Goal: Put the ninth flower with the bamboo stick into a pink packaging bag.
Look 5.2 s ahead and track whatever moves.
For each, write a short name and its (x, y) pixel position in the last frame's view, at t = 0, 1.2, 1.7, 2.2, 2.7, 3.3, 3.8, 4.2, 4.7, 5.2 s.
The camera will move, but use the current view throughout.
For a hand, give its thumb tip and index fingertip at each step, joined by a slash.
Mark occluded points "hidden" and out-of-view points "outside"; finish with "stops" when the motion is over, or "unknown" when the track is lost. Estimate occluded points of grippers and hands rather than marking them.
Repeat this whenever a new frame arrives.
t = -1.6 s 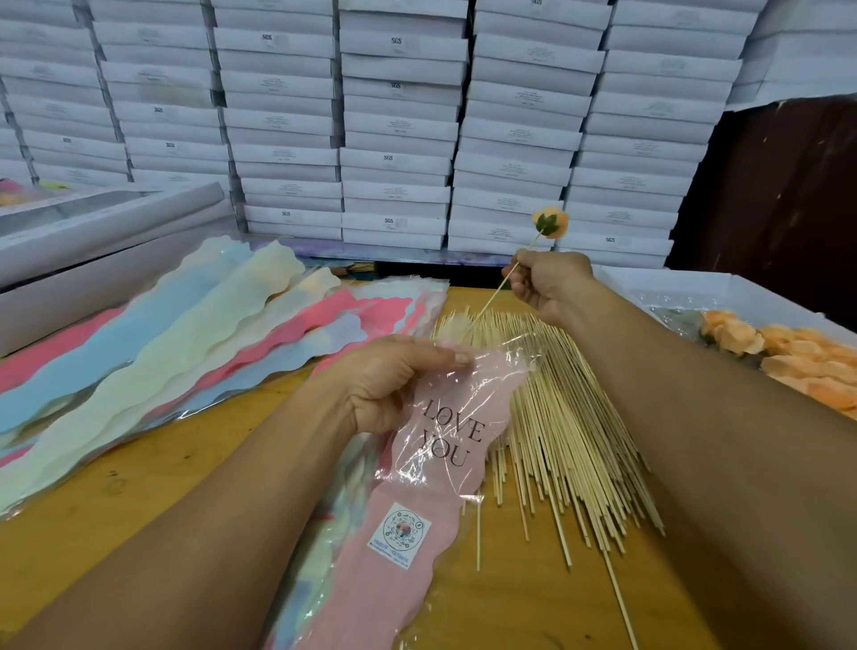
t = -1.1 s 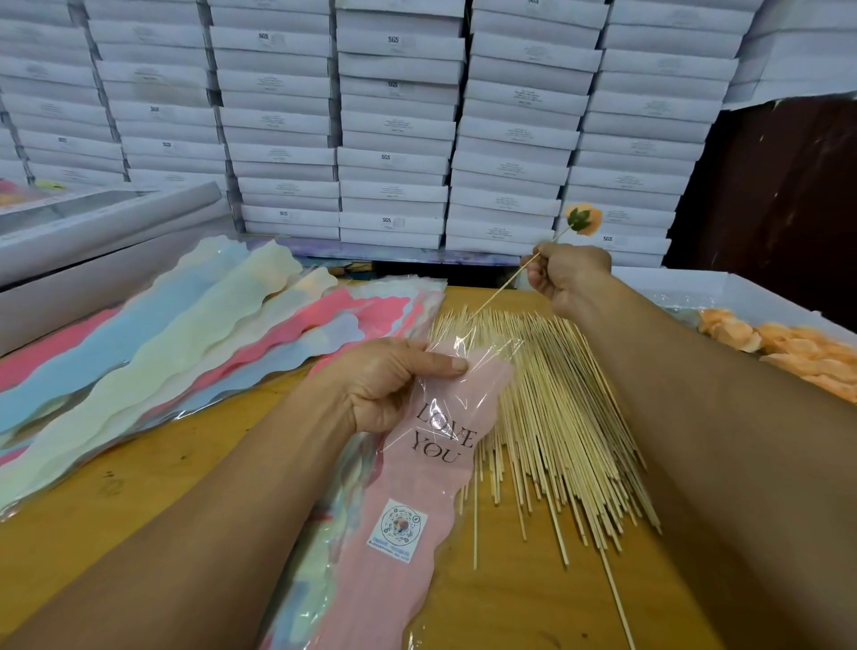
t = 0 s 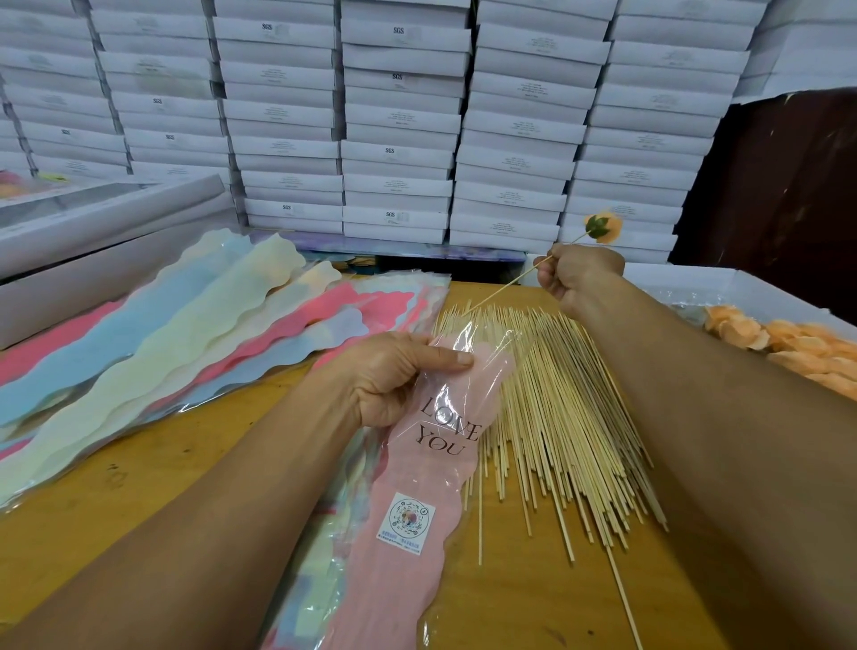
orange flower on bamboo stick: (603, 228) (602, 212) (601, 212) (555, 207) (454, 210) (507, 226) (499, 249) (494, 265) (491, 286) (480, 297)
light pink LOVE YOU packaging bag: (407, 516) (421, 519) (424, 515) (427, 518) (445, 481) (402, 494) (459, 498) (456, 494) (443, 507) (428, 513)
left hand: (470, 369)/(474, 362) (477, 372)/(469, 363) (476, 371)/(471, 366) (471, 357)/(470, 360) (452, 332)/(462, 337) (466, 340)/(462, 335) (464, 328)/(474, 335) (462, 327)/(467, 334) (464, 333)/(475, 345) (473, 346)/(481, 350)
right hand: (554, 256)/(550, 258) (552, 245)/(545, 248) (555, 245)/(549, 247) (519, 252)/(515, 261) (458, 294)/(441, 304) (488, 272)/(463, 285) (482, 286)/(477, 288) (500, 258)/(482, 280) (493, 280)/(486, 286) (486, 281)/(482, 302)

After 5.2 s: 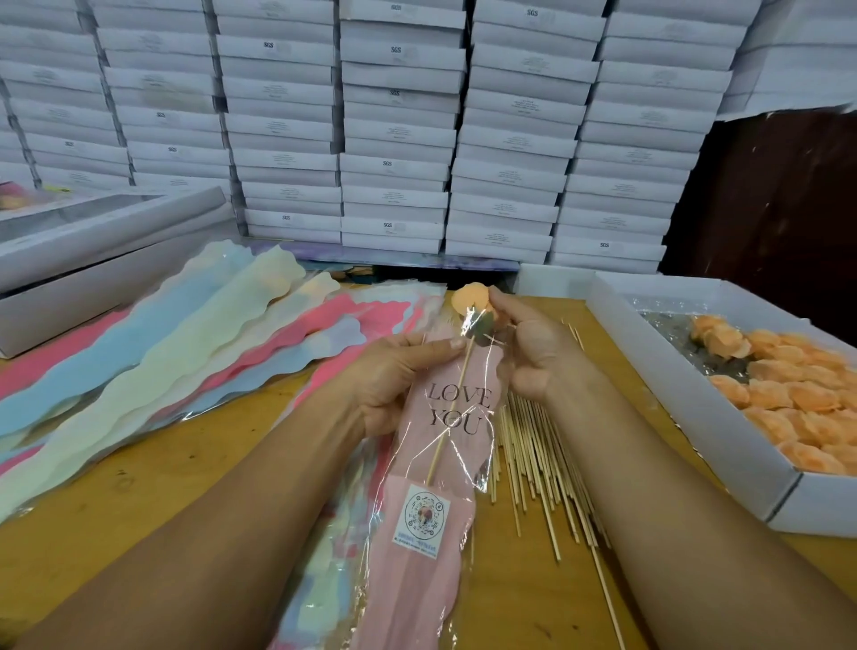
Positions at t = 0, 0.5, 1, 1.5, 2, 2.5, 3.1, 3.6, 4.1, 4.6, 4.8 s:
orange flower on bamboo stick: (473, 308) (472, 315) (456, 340) (452, 367) (432, 371) (421, 355) (403, 359) (345, 326) (408, 278) (476, 277) (505, 274)
light pink LOVE YOU packaging bag: (423, 516) (433, 510) (419, 499) (381, 514) (383, 526) (416, 505) (380, 503) (381, 469) (393, 428) (421, 388) (426, 367)
left hand: (466, 356)/(474, 359) (437, 322)/(452, 343) (427, 321)/(448, 334) (424, 319)/(449, 331) (409, 312)/(440, 324) (380, 308)/(412, 315) (366, 313)/(393, 320) (307, 297)/(324, 300) (374, 273)/(422, 312) (442, 357)/(436, 374) (441, 383)/(431, 382)
right hand: (479, 293)/(474, 314) (488, 289)/(474, 312) (490, 273)/(465, 334) (482, 277)/(435, 339) (458, 287)/(423, 332) (438, 331)/(428, 358) (402, 425)/(401, 448) (404, 505)/(391, 513) (393, 440)/(387, 440) (422, 382)/(417, 383) (429, 369)/(429, 378)

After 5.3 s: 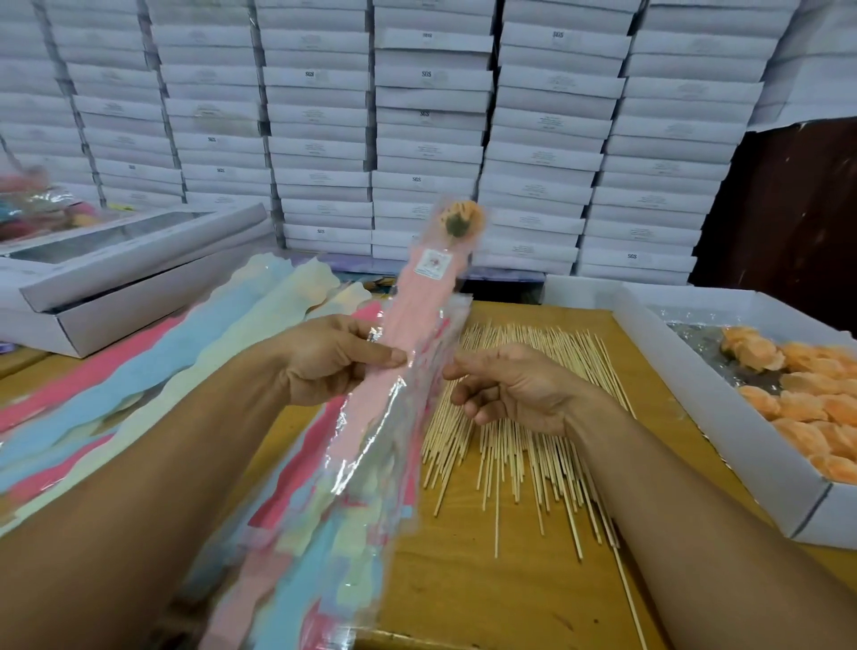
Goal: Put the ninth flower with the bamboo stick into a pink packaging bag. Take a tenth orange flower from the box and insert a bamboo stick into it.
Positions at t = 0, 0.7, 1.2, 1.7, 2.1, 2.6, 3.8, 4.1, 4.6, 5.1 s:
orange flower on bamboo stick: (461, 221) (299, 247) (284, 268) (297, 272) stops
light pink LOVE YOU packaging bag: (398, 342) (224, 339) (203, 351) (218, 343) stops
left hand: (401, 366)/(407, 363) (222, 375)/(201, 376) (199, 392)/(178, 385) (210, 383)/(182, 338) (334, 340)/(318, 335) (442, 357)/(434, 365) (498, 345)/(480, 360) (498, 350)/(482, 363) (498, 358)/(483, 371) (494, 359)/(482, 371)
right hand: (454, 360)/(443, 378) (449, 391)/(445, 391) (452, 389)/(448, 389) (453, 386)/(450, 384) (497, 340)/(492, 342) (553, 325)/(546, 330) (728, 339)/(801, 329) (740, 370)/(775, 366) (738, 369)/(759, 354) (748, 360)/(761, 330)

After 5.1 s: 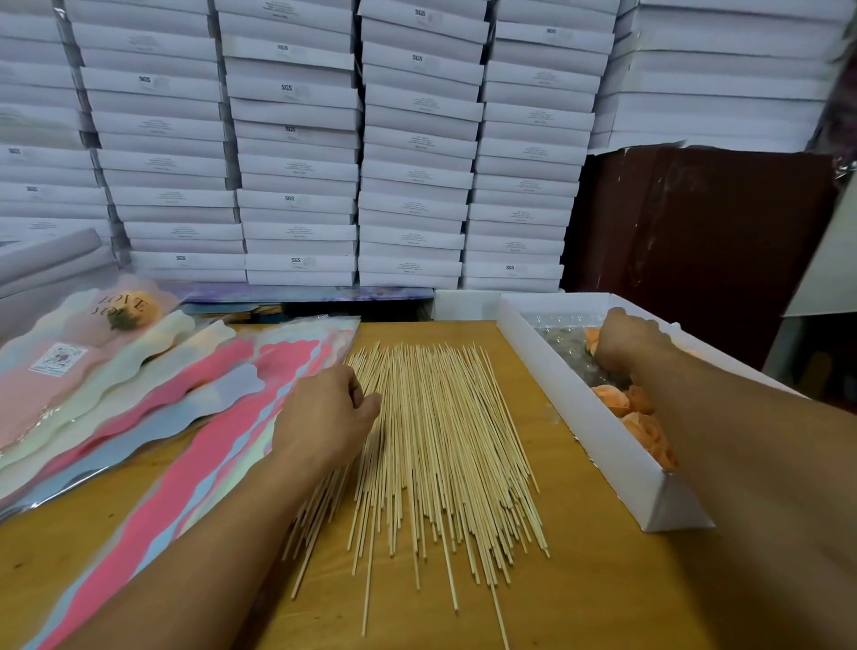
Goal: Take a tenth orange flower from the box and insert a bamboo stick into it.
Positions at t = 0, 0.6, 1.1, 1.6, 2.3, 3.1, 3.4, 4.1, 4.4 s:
orange flower head: hidden hidden (590, 300) (467, 343) (452, 383) (435, 399) (417, 401) (347, 347) (340, 340)
left hand: (370, 390)/(357, 406) (373, 390)/(358, 407) (376, 390)/(360, 402) (367, 415)/(352, 418) (363, 412)/(348, 412) (388, 390)/(367, 403) (415, 402)/(414, 391) (347, 349)/(357, 355) (337, 347)/(349, 353)
right hand: (607, 357)/(614, 329) (616, 362)/(622, 347) (586, 300)/(593, 298) (468, 337)/(462, 335) (447, 378)/(443, 375) (430, 392)/(428, 397) (407, 392)/(406, 402) (382, 390)/(400, 388) (407, 395)/(397, 397)

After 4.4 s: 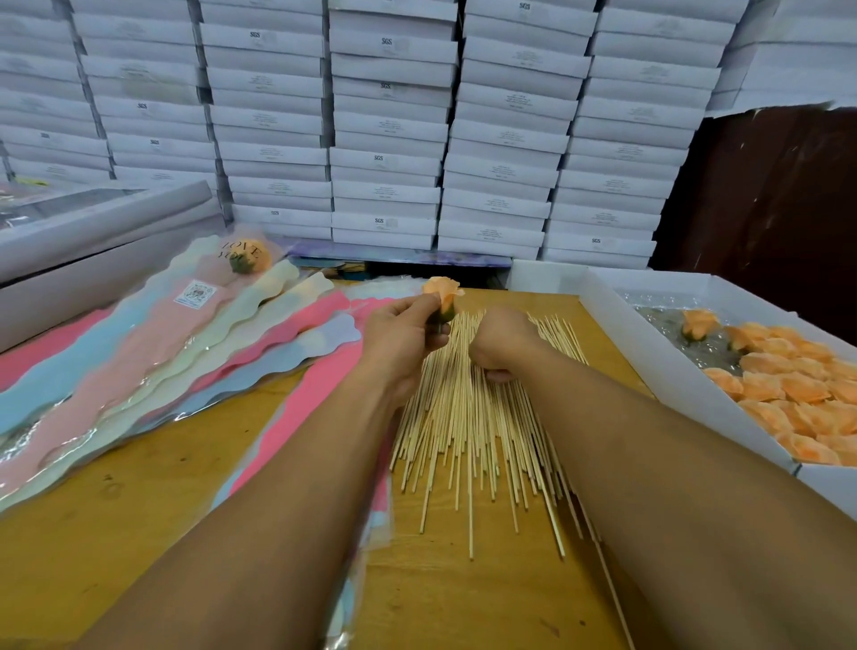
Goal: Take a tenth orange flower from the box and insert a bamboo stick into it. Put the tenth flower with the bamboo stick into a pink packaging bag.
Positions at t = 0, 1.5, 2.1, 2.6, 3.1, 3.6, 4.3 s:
orange flower head: (441, 298) (427, 266) (427, 267) (434, 271) (440, 291) (463, 295) (463, 294)
bamboo stick: hidden (546, 451) (548, 447) (550, 451) (554, 449) (562, 444) (550, 436)
left hand: (438, 304)/(446, 311) (427, 268)/(436, 276) (426, 267)/(438, 274) (436, 273)/(435, 271) (426, 283)/(438, 291) (429, 343)/(436, 330) (367, 336)/(355, 338)
right hand: (496, 358)/(487, 359) (468, 349)/(442, 380) (473, 344)/(459, 396) (481, 350)/(465, 393) (479, 353)/(453, 372) (492, 343)/(471, 364) (493, 348)/(470, 367)

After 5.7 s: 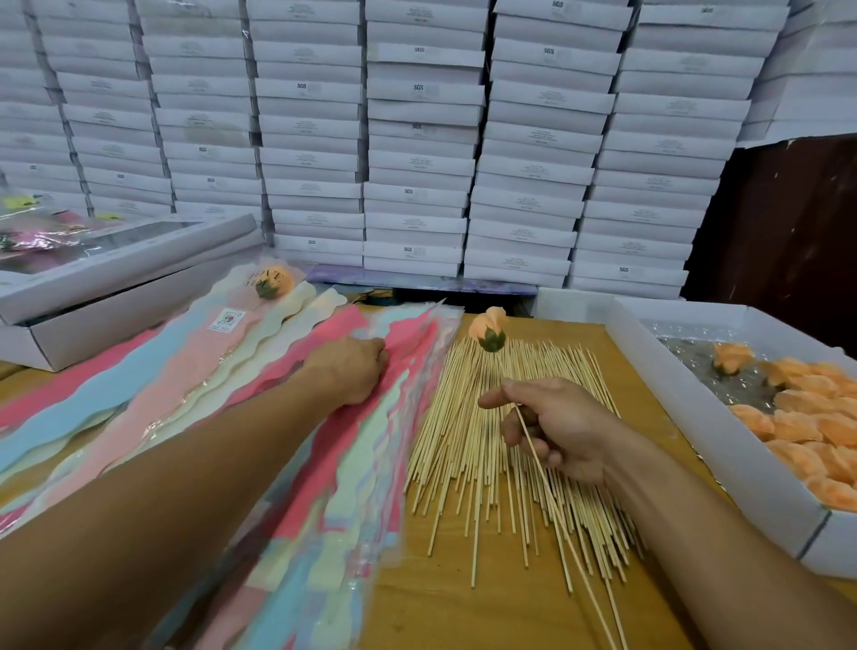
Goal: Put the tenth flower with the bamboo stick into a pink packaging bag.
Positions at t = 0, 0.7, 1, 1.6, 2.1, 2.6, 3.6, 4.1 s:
orange flower head: (489, 328) (513, 322) (505, 328) (485, 317) (498, 313) (478, 310) (475, 307) (462, 312)
bamboo stick: (541, 472) (509, 482) (525, 485) (526, 476) (539, 467) (544, 458) (534, 455) (532, 455)
hot pink packaging bag: (328, 453) (385, 522) (458, 536) (459, 525) (474, 525) (459, 519) (441, 509) (438, 503)
left hand: (385, 348)/(375, 349) (445, 425)/(433, 400) (470, 406)/(469, 438) (462, 390)/(428, 349) (467, 383)/(461, 401) (472, 367)/(450, 403) (461, 385)/(439, 377) (455, 381)/(459, 378)
right hand: (504, 381)/(482, 405) (502, 381)/(486, 399) (502, 386)/(485, 404) (490, 382)/(478, 407) (501, 374)/(499, 400) (494, 377)/(482, 402) (493, 383)/(475, 403) (490, 392)/(471, 414)

